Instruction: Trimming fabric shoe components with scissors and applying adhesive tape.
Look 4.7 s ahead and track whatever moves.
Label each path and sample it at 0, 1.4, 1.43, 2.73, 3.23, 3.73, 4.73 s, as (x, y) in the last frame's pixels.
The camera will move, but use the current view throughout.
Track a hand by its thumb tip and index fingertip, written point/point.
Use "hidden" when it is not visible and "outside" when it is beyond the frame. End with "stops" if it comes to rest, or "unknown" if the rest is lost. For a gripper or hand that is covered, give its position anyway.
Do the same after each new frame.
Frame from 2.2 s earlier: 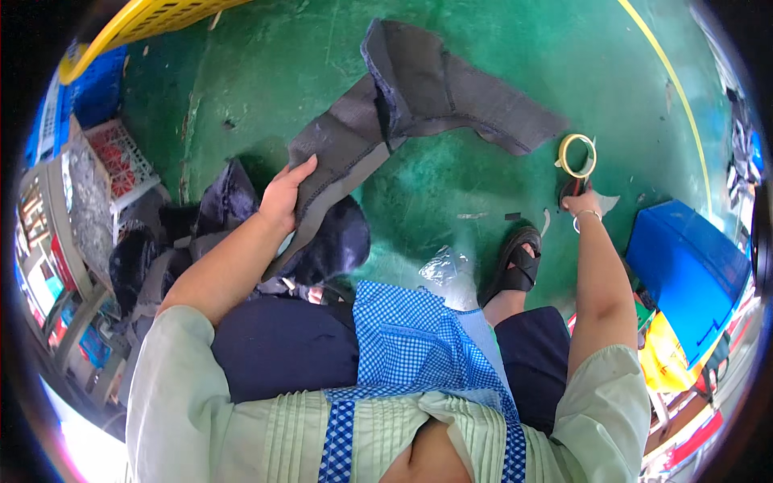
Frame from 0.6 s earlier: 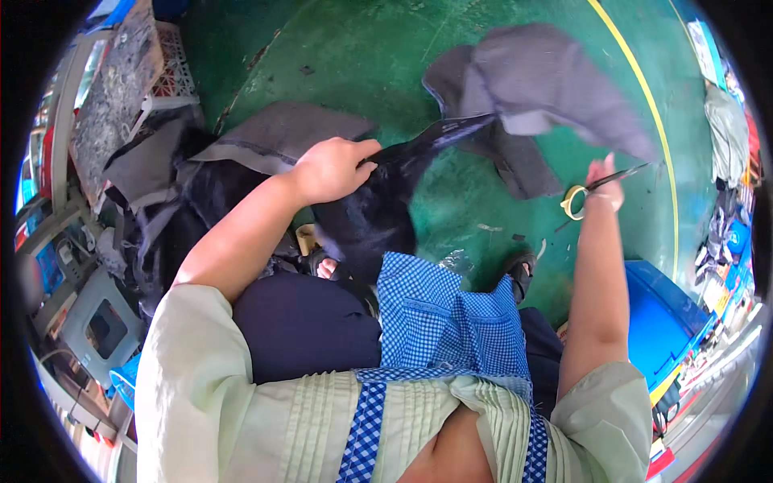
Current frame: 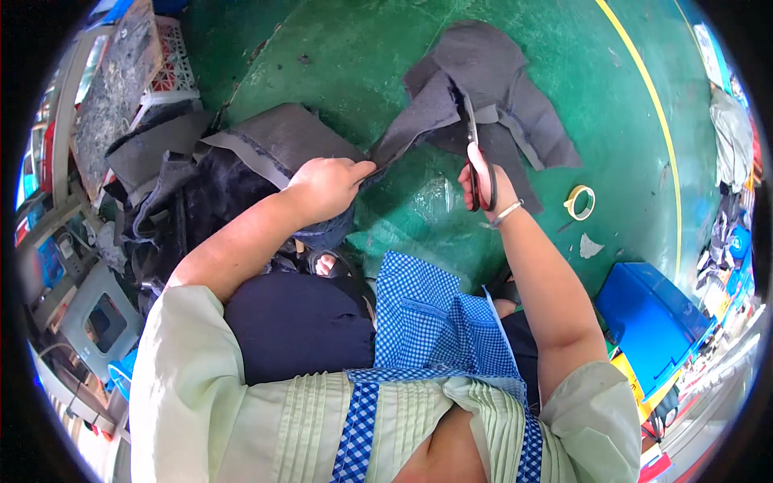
red and black handled scissors: (476, 155) (603, 159) (594, 161) (456, 186) (593, 144) (470, 204) (518, 90)
grey fleece boot lining: (399, 135) (534, 90) (526, 93) (476, 96) hidden hidden hidden
grey fleece boot lining: hidden (408, 166) (411, 171) (367, 159) (501, 69) (476, 98) hidden
grey fleece boot lining: hidden hidden hidden hidden (319, 181) (365, 175) (415, 61)
left hand: (357, 184)/(370, 169) (374, 141)/(382, 130) (383, 144)/(392, 133) (332, 170)/(347, 145) (324, 211)/(328, 140) (372, 151)/(380, 138) (387, 202)/(379, 157)
right hand: (470, 146)/(460, 181) (592, 132)/(592, 140) (589, 144)/(584, 154) (444, 177)/(441, 214) (571, 103)/(587, 84) (471, 205)/(469, 228) (452, 96)/(462, 91)

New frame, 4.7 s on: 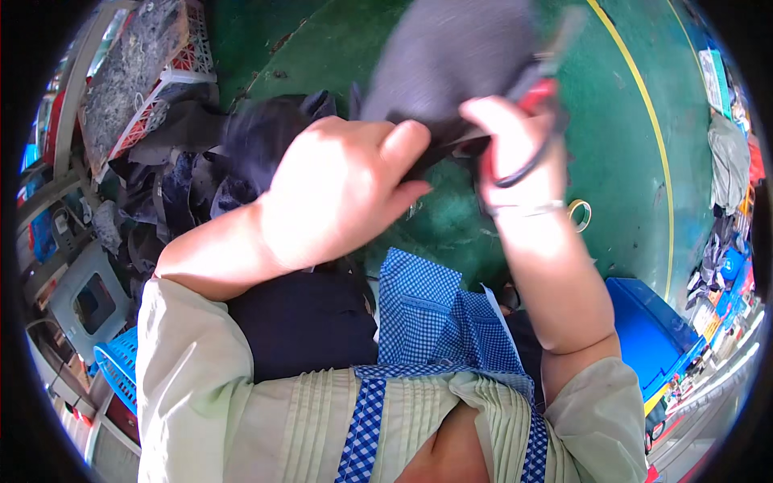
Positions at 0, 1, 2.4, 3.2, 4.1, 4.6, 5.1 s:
red and black handled scissors: (537, 103) (577, 201) (436, 192) (638, 162) (533, 150) (479, 180) (470, 164)
grey fleece boot lining: (449, 66) (495, 103) (495, 103) hidden hidden hidden hidden
grey fleece boot lining: hidden (410, 119) (382, 150) (570, 95) (536, 114) stops
grey fleece boot lining: hidden hidden hidden (423, 200) (437, 163) (394, 147) (382, 141)
left hand: (410, 193)/(409, 150) (383, 140)/(388, 120) (368, 153)/(357, 151) (390, 193)/(399, 165) (430, 159)/(433, 144) (390, 138)/(403, 128) (372, 136)/(389, 126)
right hand: (479, 102)/(487, 99) (573, 180)/(550, 193) (444, 171)/(416, 222) (625, 127)/(635, 110) (518, 151)/(508, 172) (479, 168)/(463, 215) (469, 150)/(464, 196)

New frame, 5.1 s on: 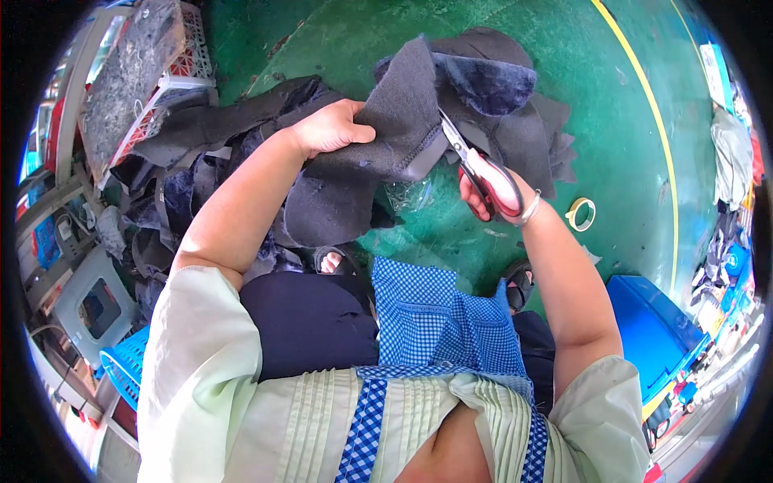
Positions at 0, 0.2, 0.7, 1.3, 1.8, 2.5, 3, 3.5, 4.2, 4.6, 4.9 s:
red and black handled scissors: (472, 164) (470, 146) (617, 150) (469, 166) (617, 137) (466, 207) (436, 151) (616, 138) (613, 149) (473, 168) (458, 153)
grey fleece boot lining: (384, 142) (403, 142) (534, 88) (471, 75) hidden hidden hidden hidden hidden hidden hidden
grey fleece boot lining: hidden hidden (407, 172) (390, 174) (548, 88) (487, 98) (487, 98) hidden hidden hidden hidden
grey fleece boot lining: hidden hidden hidden hidden hidden (387, 162) (394, 115) (513, 94) (448, 59) stops
grey fleece boot lining: hidden hidden hidden hidden hidden hidden hidden hidden (397, 168) (385, 162) (371, 174)
left hand: (374, 138)/(390, 127) (396, 130)/(418, 124) (408, 171)/(407, 141) (395, 173)/(401, 131) (421, 154)/(433, 52) (389, 158)/(392, 126) (382, 159)/(380, 131) (360, 204)/(351, 179) (374, 146)/(383, 126) (357, 149)/(368, 124) (347, 158)/(363, 144)
right hand: (471, 150)/(467, 196) (431, 172)/(439, 147) (615, 122)/(611, 134) (457, 166)/(473, 201) (562, 114)/(563, 104) (461, 208)/(454, 233) (406, 137)/(389, 157) (577, 120)/(586, 96) (599, 120)/(599, 135) (459, 180)/(480, 202) (441, 169)/(469, 187)

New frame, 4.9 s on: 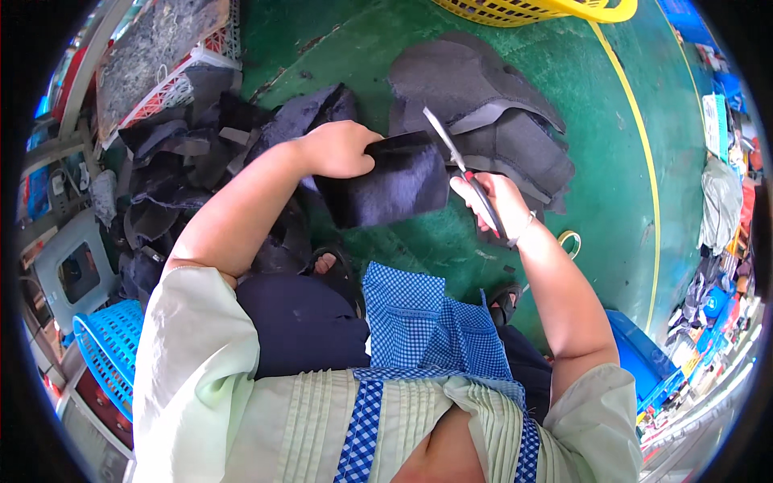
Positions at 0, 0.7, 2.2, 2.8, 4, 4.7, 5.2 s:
red and black handled scissors: (466, 173) (637, 144) (632, 137) (481, 201) (627, 131) (472, 201) (481, 130)
grey fleece boot lining: (384, 181) (546, 71) hidden hidden hidden hidden hidden
grey fleece boot lining: hidden (427, 183) (540, 67) (492, 88) hidden hidden hidden
grey fleece boot lining: hidden hidden hidden (382, 180) (538, 49) (485, 99) hidden
grey fleece boot lining: hidden hidden hidden hidden (367, 140) (377, 176) (408, 89)
left hand: (365, 162)/(380, 153) (383, 207)/(403, 192) (400, 148)/(390, 65) (405, 174)/(406, 129) (342, 133)/(333, 108) (388, 159)/(395, 148) (424, 211)/(415, 195)
right hand: (450, 185)/(472, 205) (616, 108)/(624, 122) (589, 94)/(605, 77) (472, 200)/(464, 224) (623, 94)/(630, 72) (461, 202)/(466, 231) (422, 151)/(423, 156)

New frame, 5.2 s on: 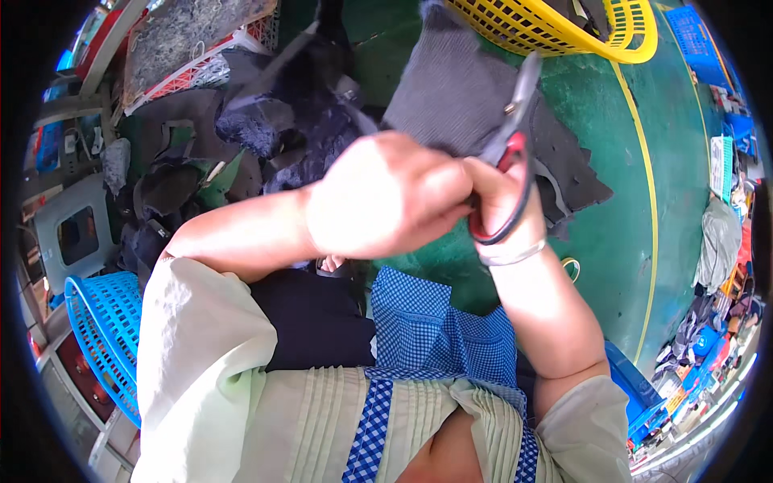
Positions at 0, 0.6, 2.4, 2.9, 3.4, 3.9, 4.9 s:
red and black handled scissors: (510, 147) (599, 223) (473, 220) (468, 200) (474, 120) (663, 135) (499, 165)
grey fleece boot lining: (449, 103) (518, 128) hidden hidden hidden hidden hidden
grey fleece boot lining: hidden (408, 179) (524, 128) (524, 128) (524, 128) hidden hidden
grey fleece boot lining: hidden hidden (391, 159) (380, 165) (394, 153) (580, 55) (529, 106)
grey fleece boot lining: hidden hidden hidden hidden hidden (442, 160) (405, 137)
left hand: (452, 213)/(448, 196) (442, 165)/(445, 146) (428, 159)/(439, 122) (422, 165)/(432, 111) (426, 87)/(425, 29) (414, 174)/(420, 139) (378, 161)/(375, 127)
right hand: (457, 159)/(456, 164) (601, 195)/(589, 208) (475, 216)/(467, 245) (454, 201)/(470, 230) (420, 137)/(440, 132) (664, 101)/(667, 89) (495, 149)/(469, 197)

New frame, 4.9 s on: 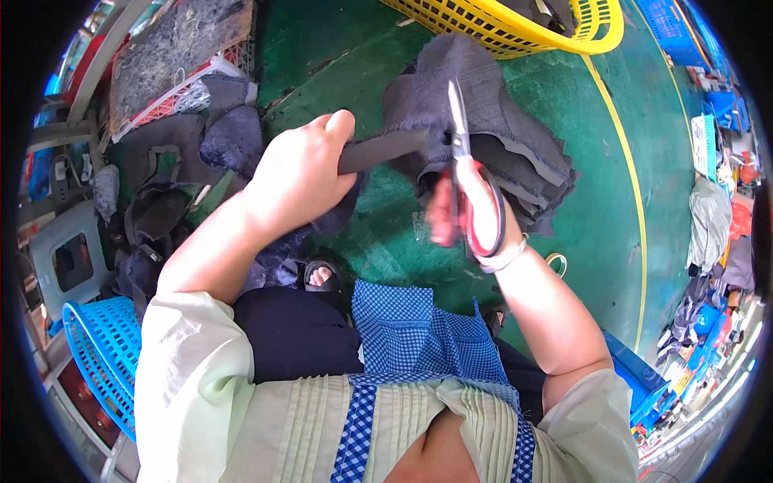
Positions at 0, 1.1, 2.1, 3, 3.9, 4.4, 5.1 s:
red and black handled scissors: (465, 169) (496, 249) (454, 235) (586, 207) (476, 260) (456, 210) (622, 122)
grey fleece boot lining: (377, 151) (459, 124) (459, 124) hidden hidden hidden hidden
grey fleece boot lining: hidden hidden (346, 189) (477, 148) (477, 148) (477, 148) hidden
grey fleece boot lining: hidden hidden hidden (405, 201) (403, 192) (401, 197) (533, 153)
left hand: (351, 176)/(345, 144) (408, 213)/(406, 191) (345, 180)/(335, 190) (408, 194)/(379, 161) (397, 195)/(399, 182) (368, 216)/(381, 189) (326, 156)/(362, 155)
right hand: (459, 154)/(439, 203) (494, 250)/(493, 268) (436, 240)/(423, 253) (572, 189)/(568, 204) (473, 256)/(468, 286) (396, 250)/(426, 209) (610, 129)/(619, 133)

